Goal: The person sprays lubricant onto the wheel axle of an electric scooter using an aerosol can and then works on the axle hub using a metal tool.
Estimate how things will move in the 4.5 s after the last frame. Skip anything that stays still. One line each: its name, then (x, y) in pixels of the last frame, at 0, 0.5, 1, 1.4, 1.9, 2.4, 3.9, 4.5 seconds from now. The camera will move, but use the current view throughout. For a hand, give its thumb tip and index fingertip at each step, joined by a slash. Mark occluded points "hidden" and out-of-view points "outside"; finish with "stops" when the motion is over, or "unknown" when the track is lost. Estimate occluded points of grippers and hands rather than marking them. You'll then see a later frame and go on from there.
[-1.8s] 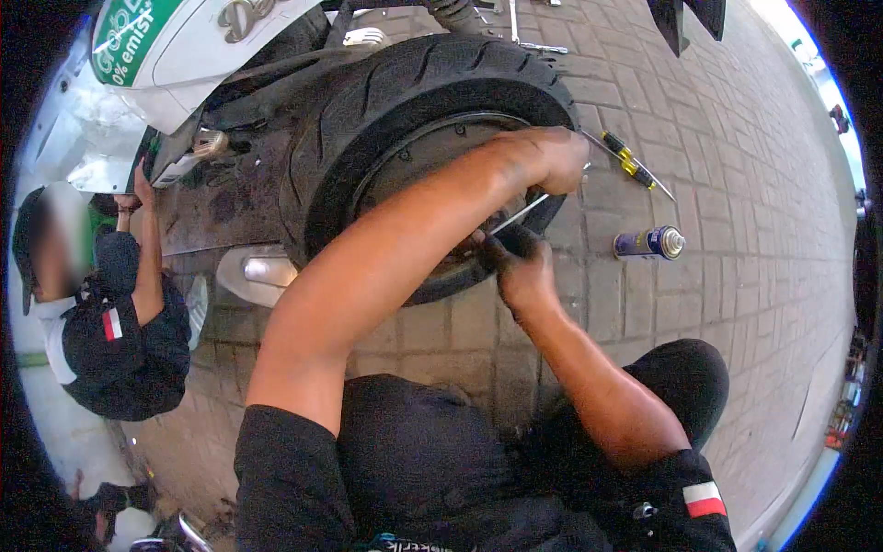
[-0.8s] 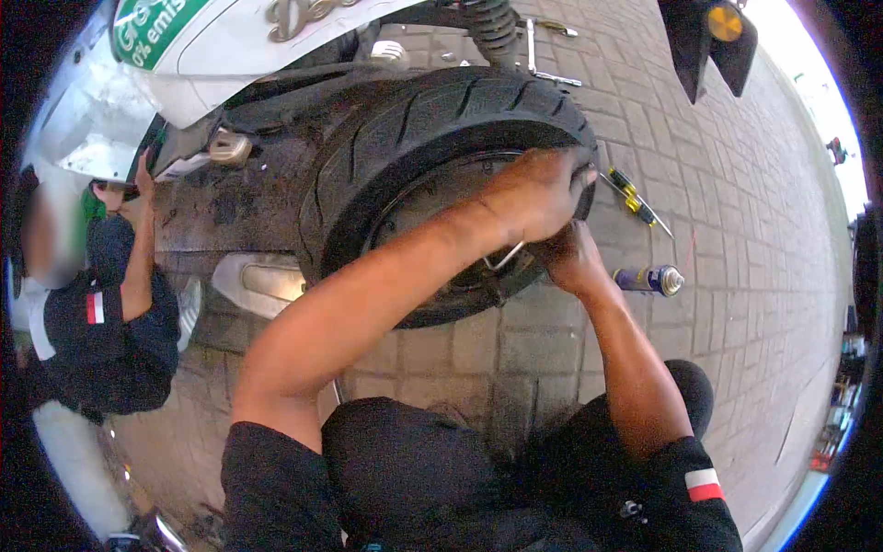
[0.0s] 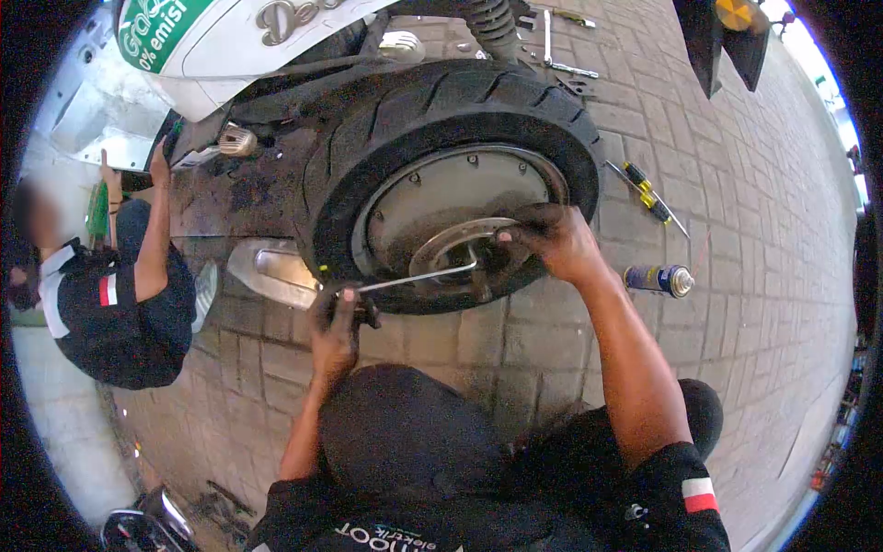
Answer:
long silver L-shaped hex key: (411, 279) (418, 290) (466, 298) (455, 305) (450, 307) (452, 308) (524, 248) (531, 239)
left hand: (346, 288)/(358, 298) (371, 316)/(364, 311) (442, 335)/(446, 318) (454, 322)/(453, 306) (451, 319)/(450, 301) (456, 319)/(451, 298) (454, 263)/(466, 258) (469, 265)/(473, 245)
right hand: (507, 234)/(517, 221) (507, 240)/(518, 224) (508, 236)/(525, 224) (469, 267)/(491, 252) (460, 271)/(479, 263) (459, 270)/(476, 267) (464, 267)/(474, 251) (523, 240)/(531, 226)

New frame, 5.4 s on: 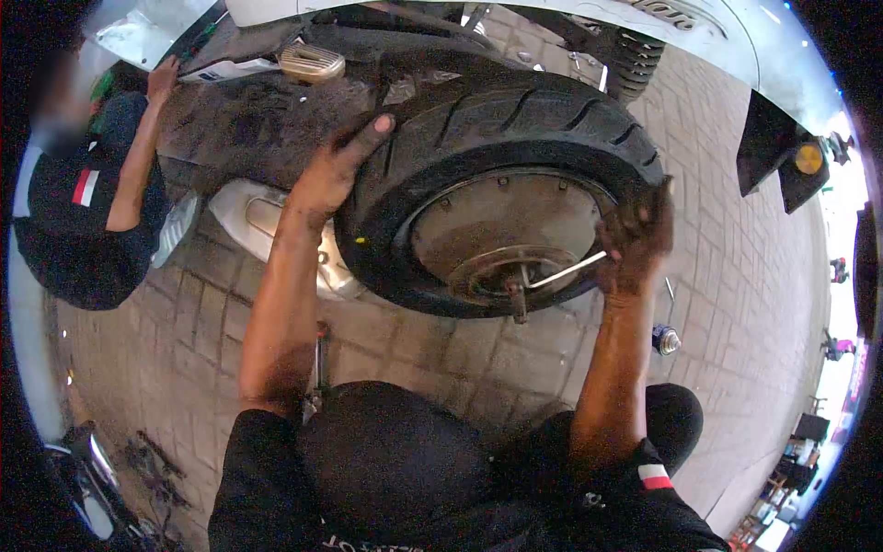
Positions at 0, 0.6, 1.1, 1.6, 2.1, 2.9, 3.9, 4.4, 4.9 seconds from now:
long silver L-shaped hex key: (579, 265) (474, 292) (485, 298) (480, 301) (504, 294) (590, 285) (599, 262) (507, 231) (486, 297)
left hand: (392, 119)/(392, 116) (390, 125)/(384, 119) (384, 134)/(376, 107) (436, 327)/(443, 300) (518, 314)/(531, 263) (537, 288)/(532, 277) (334, 183)/(340, 166) (343, 132)/(355, 140) (357, 143)/(367, 143)
right hand: (668, 190)/(644, 197) (382, 302)/(379, 276) (430, 335)/(419, 312) (530, 318)/(514, 293) (538, 320)/(541, 300) (565, 285)/(559, 272) (681, 192)/(644, 212) (470, 143)/(483, 178) (429, 322)/(423, 298)

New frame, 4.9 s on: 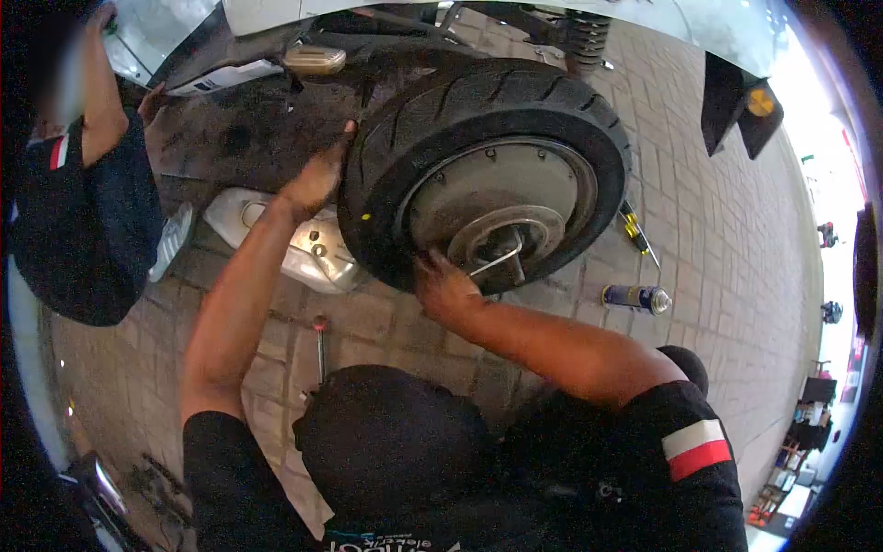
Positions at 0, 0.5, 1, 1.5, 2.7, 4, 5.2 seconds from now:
long silver L-shaped hex key: (479, 270) (472, 286) (469, 289) (582, 213) (566, 239) (478, 267) (472, 271)
left hand: (357, 123)/(362, 131) (400, 263)/(383, 239) (444, 294)/(446, 276) (493, 228)/(471, 204) (500, 240)/(488, 245) (412, 100)/(404, 89) (455, 278)/(446, 256)
right hand: (427, 300)/(419, 278) (503, 288)/(490, 264) (521, 287)/(506, 266) (544, 242)/(546, 234) (620, 211)/(588, 204) (421, 293)/(416, 266) (527, 251)/(521, 253)

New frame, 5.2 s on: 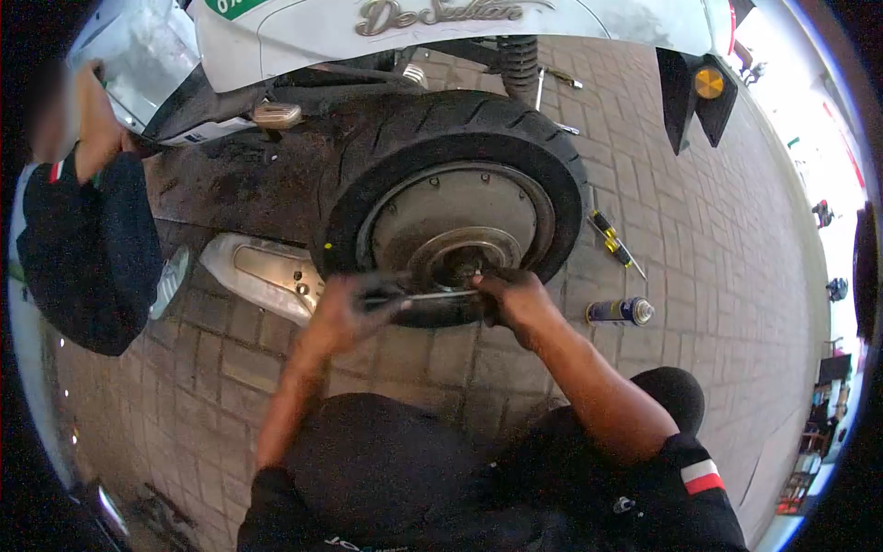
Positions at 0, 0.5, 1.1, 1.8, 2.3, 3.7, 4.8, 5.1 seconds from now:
long silver L-shaped hex key: (425, 295) (514, 227) (493, 220) (502, 226) (491, 230) (458, 304) (499, 221) (502, 229)
left hand: (405, 302)/(399, 283) (533, 213)/(525, 190) (507, 205)/(500, 181) (553, 166)/(542, 143) (529, 144)/(517, 175) (431, 332)/(438, 338) (530, 183)/(520, 169) (542, 182)/(532, 169)
right hand: (479, 272)/(477, 276) (482, 282)/(469, 271) (468, 275)/(472, 265) (482, 268)/(493, 252) (493, 226)/(493, 225) (487, 228)/(492, 219) (465, 272)/(473, 262) (464, 273)/(474, 266)

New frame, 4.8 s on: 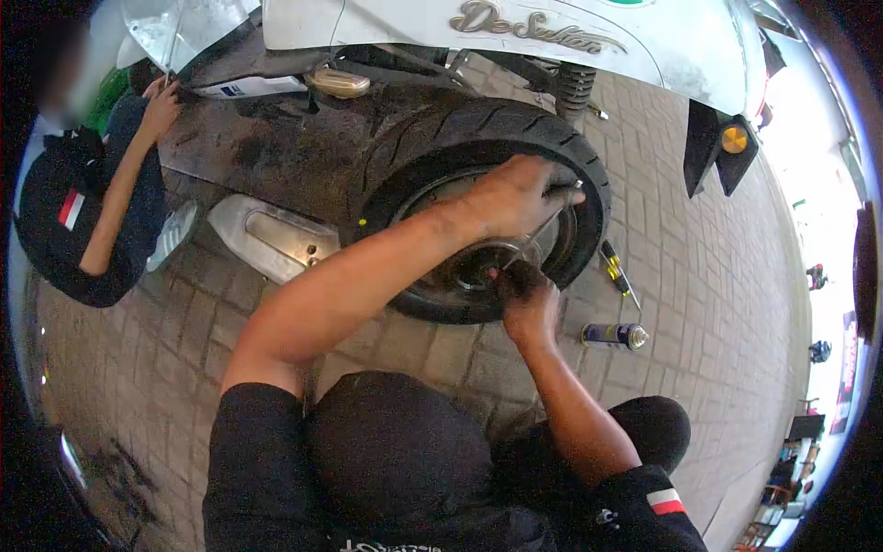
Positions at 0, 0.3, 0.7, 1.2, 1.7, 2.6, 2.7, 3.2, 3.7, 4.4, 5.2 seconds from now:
long silver L-shaped hex key: (539, 229) (538, 237) (544, 249) (551, 276) (530, 261) (474, 222) (445, 248) (432, 272) (456, 300) (456, 308) (533, 244)
left hand: (578, 200)/(567, 186) (585, 201)/(575, 188) (604, 228)/(594, 220) (600, 273)/(587, 263) (610, 260)/(595, 257) (451, 167)/(447, 175) (400, 231)/(396, 221) (378, 264)/(365, 275) (433, 316)/(441, 327) (431, 318)/(433, 310) (596, 213)/(580, 199)
right hand: (498, 271)/(505, 263) (495, 272)/(503, 268) (494, 268)/(499, 262) (499, 275)/(504, 267) (532, 286)/(554, 271) (545, 248)/(521, 266) (549, 246)/(524, 263) (545, 254)/(525, 264) (549, 247)/(532, 260) (487, 285)/(493, 274) (489, 268)/(494, 266)

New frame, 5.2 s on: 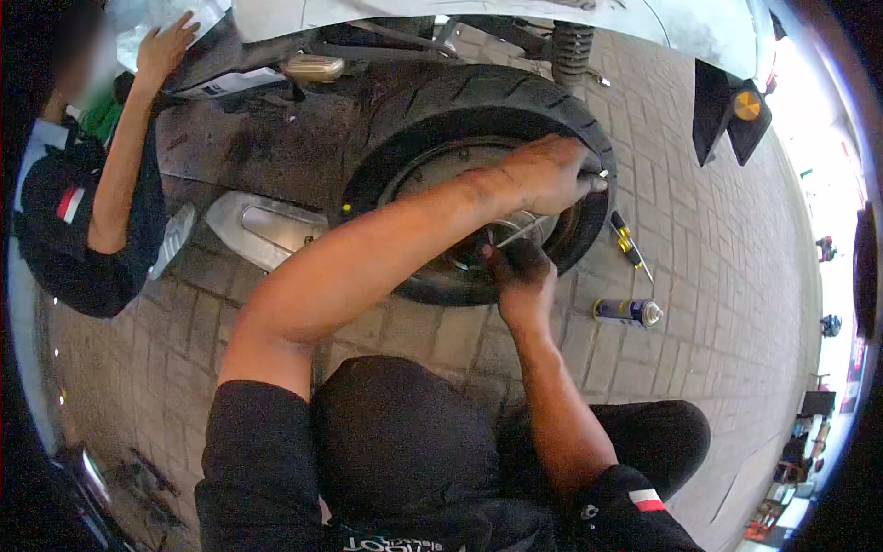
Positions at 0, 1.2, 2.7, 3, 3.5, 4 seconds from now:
long silver L-shaped hex key: (535, 222) (524, 201) (534, 212) (503, 195) (551, 208) (530, 205)
left hand: (603, 185)/(584, 171) (567, 151)/(562, 144) (594, 164)/(581, 151) (532, 142)/(526, 139) (595, 187)/(589, 173) (595, 142)/(588, 162)
right hand: (489, 250)/(496, 247) (494, 248)/(501, 242) (499, 249)/(499, 245) (485, 248)/(492, 244) (487, 248)/(493, 245) (530, 241)/(535, 237)

